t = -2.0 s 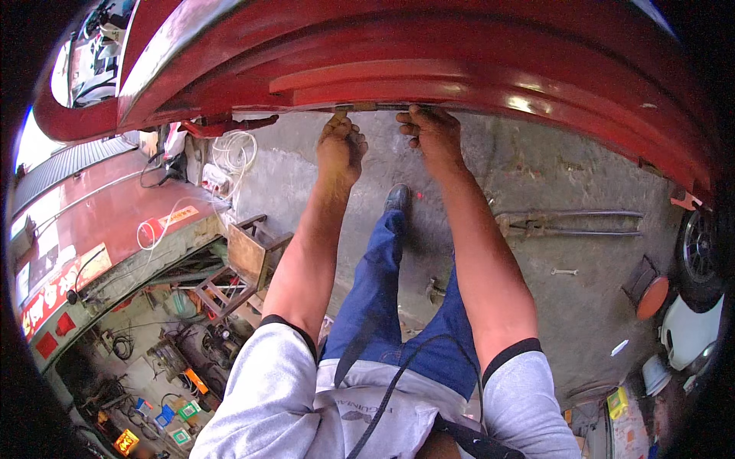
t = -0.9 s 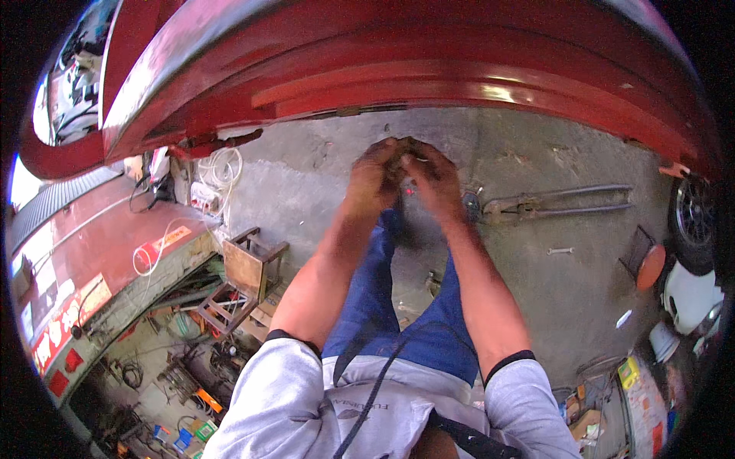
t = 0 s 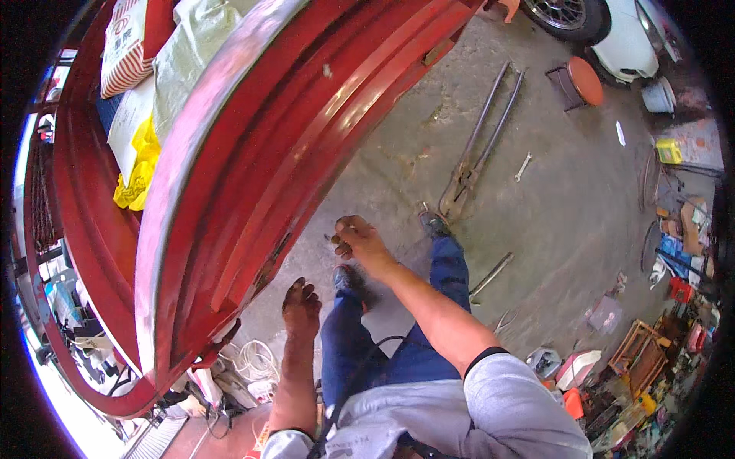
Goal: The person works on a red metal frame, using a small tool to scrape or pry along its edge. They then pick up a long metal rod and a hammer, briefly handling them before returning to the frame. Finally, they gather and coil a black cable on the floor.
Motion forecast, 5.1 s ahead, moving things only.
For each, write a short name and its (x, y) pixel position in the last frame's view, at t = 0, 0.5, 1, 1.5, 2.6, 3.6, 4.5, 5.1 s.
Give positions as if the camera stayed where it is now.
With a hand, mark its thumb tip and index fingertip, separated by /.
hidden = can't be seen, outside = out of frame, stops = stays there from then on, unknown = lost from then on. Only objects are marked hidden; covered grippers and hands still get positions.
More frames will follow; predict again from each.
thin metal rod: (272, 259) (272, 259) (273, 267) (273, 265) (268, 273) stops
small rusty metal hinge piece: (340, 239) (346, 255) (315, 226) (316, 214) (296, 239) (278, 248) stops
left hand: (296, 287)/(301, 281) (260, 292)/(265, 292) (266, 278)/(268, 271) (267, 277)/(271, 273) (263, 284)/(266, 278) (250, 288)/(255, 284) (250, 288)/(257, 286) (253, 291)/(256, 291)
right hand: (340, 225)/(338, 228) (349, 257)/(348, 243) (317, 225)/(316, 212) (318, 209)/(321, 200) (300, 232)/(300, 225) (282, 245)/(285, 236) (287, 244)/(288, 235) (285, 246)/(288, 241)

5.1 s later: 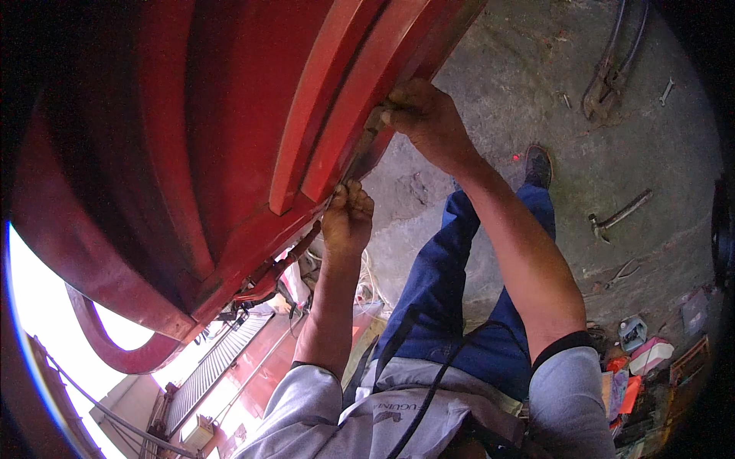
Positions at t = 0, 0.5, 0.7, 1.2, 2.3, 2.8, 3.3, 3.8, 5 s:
thin metal rod: (354, 163) (356, 163) (354, 164) (361, 162) (358, 153) (364, 151) (361, 155) (359, 163) (360, 174)
small rusty metal hinge piece: (377, 117) (381, 122) (382, 124) (388, 123) (379, 119) (382, 121) (382, 122) (463, 91) (361, 181)
left hand: (339, 186)/(345, 186) (338, 189)/(347, 186) (339, 192)/(348, 188) (346, 178)/(353, 171) (360, 171)/(356, 173) (365, 169)/(361, 169) (366, 164)/(359, 165) (361, 177)/(357, 175) (363, 199)/(358, 198)
right hand: (388, 116)/(392, 109) (389, 129)/(388, 106) (391, 132)/(393, 106) (393, 134)/(399, 110) (387, 125)/(388, 98) (387, 129)/(391, 107) (386, 128)/(391, 107) (467, 91)/(476, 89) (358, 180)/(363, 178)

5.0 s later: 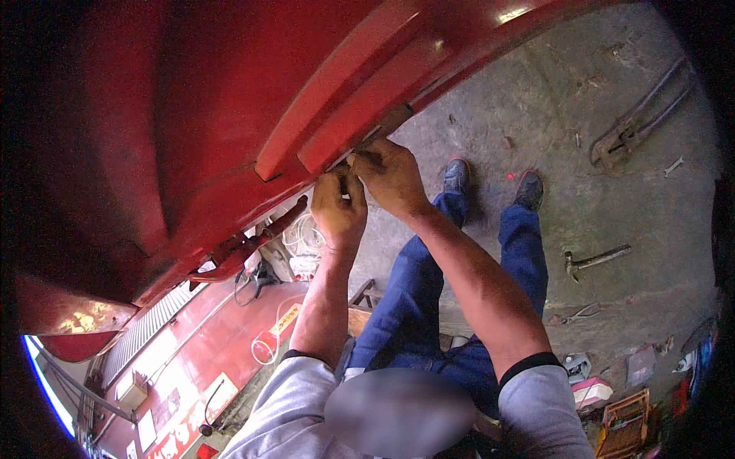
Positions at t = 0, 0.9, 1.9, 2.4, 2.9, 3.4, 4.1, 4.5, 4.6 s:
thin metal rod: (357, 148) (387, 156) (444, 184) (411, 143) (394, 148) (382, 157) (377, 150) stops
small rusty metal hinge piece: (357, 156) hidden (510, 126) (513, 136) (474, 121) (508, 114) (472, 100) (455, 92) (451, 94)
left hand: (353, 178)/(347, 175) (377, 180)/(373, 174) (433, 192)/(432, 187) (392, 164)/(388, 160) (377, 171)/(373, 167) (367, 174)/(364, 171) (364, 169)/(362, 163) (348, 179)/(345, 170) (340, 180)/(338, 172)
right hand: (354, 155)/(359, 153) (477, 159)/(478, 161) (514, 127)/(511, 126) (526, 141)/(514, 119) (484, 111)/(483, 94) (515, 98)/(513, 85) (477, 89)/(479, 77) (462, 86)/(470, 75) (457, 87)/(464, 76)

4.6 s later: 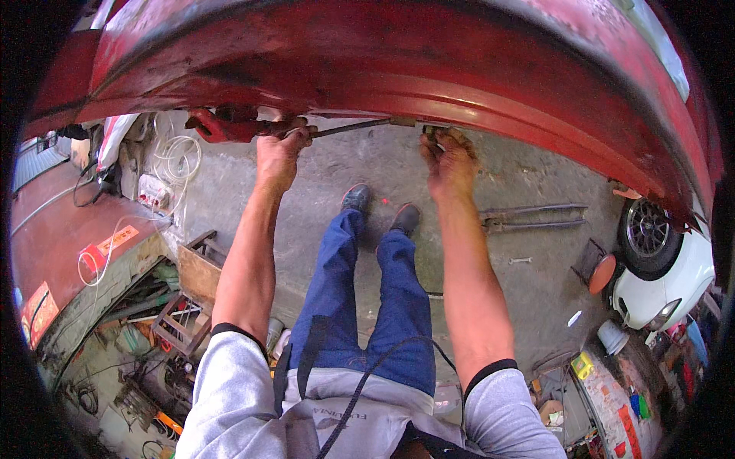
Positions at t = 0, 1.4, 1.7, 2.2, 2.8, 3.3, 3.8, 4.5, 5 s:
thin metal rod: (349, 127) (373, 117) (373, 117) (368, 115) (364, 117) (372, 117) stops
left hand: (305, 129)/(306, 121) (341, 116)/(348, 111) (369, 122)/(373, 117) (387, 124)/(387, 121) (382, 137)/(377, 129) (379, 130)/(378, 121) (381, 128)/(379, 123) stops

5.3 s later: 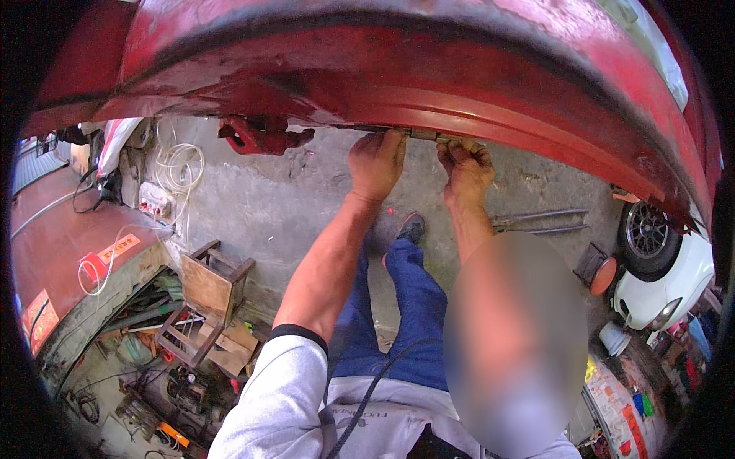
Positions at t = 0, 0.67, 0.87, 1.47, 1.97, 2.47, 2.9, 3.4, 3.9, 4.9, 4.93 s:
thin metal rod: (392, 131) (395, 131) (395, 130) (392, 129) (375, 127) (425, 223) (437, 223) (405, 232) (481, 352) (493, 261) (492, 260)
small rusty metal hinge piece: (446, 139) (444, 141) (445, 139) (444, 167) hidden hidden hidden hidden hidden hidden hidden
long-handled bolt cutters: (529, 223) (529, 223) (529, 223) (529, 223) (529, 223) (529, 223) (529, 223) (529, 223) (529, 223) (510, 223) (508, 222)
left hand: (404, 139)/(399, 136) (393, 143)/(391, 136) (395, 140)/(394, 131) (368, 136)/(373, 128) (344, 132)/(344, 130) (388, 224)/(390, 220) (408, 226)/(401, 222) (375, 248)/(369, 248) (470, 360)/(469, 362) (491, 272)/(489, 273) (489, 271)/(488, 272)
right hand: (455, 145)/(463, 141) (454, 144)/(460, 141) (451, 145)/(460, 140) (439, 174)/(443, 168) (362, 129)/(357, 133) (393, 211)/(386, 220) (519, 349)/(515, 348) (545, 355)/(542, 356) (607, 274)/(605, 271) (548, 231)/(544, 220) (548, 232)/(544, 222)

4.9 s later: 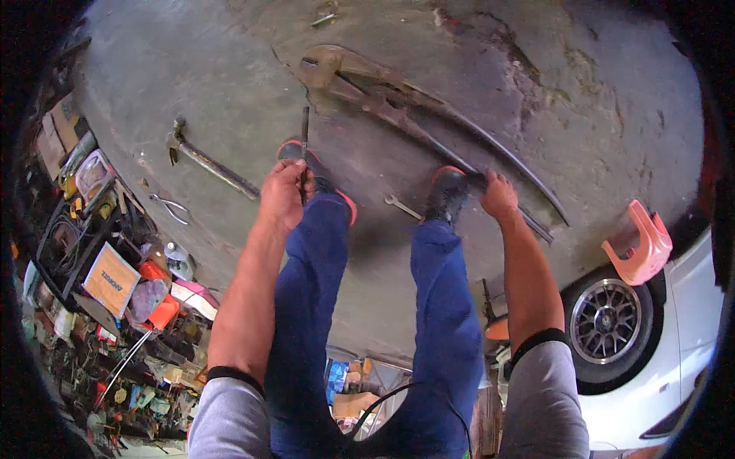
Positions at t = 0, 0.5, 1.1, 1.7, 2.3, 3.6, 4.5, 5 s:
thin metal rod: (304, 135) (284, 126) (191, 232) (196, 178) (293, 61) (300, 79) hidden hidden
long-handled bolt cutters: (430, 124) (433, 123) (266, 183) (247, 158) (356, 90) (320, 108) (311, 311) (431, 272)
left hand: (302, 162)/(301, 163) (286, 151)/(289, 150) (209, 214)/(213, 215) (219, 165)/(222, 169) (303, 79)/(305, 81) (322, 117)/(310, 114) (482, 449)/(473, 454) (532, 404)/(526, 415)
right hand: (487, 194)/(492, 173) (489, 214)/(496, 204) outside unknown

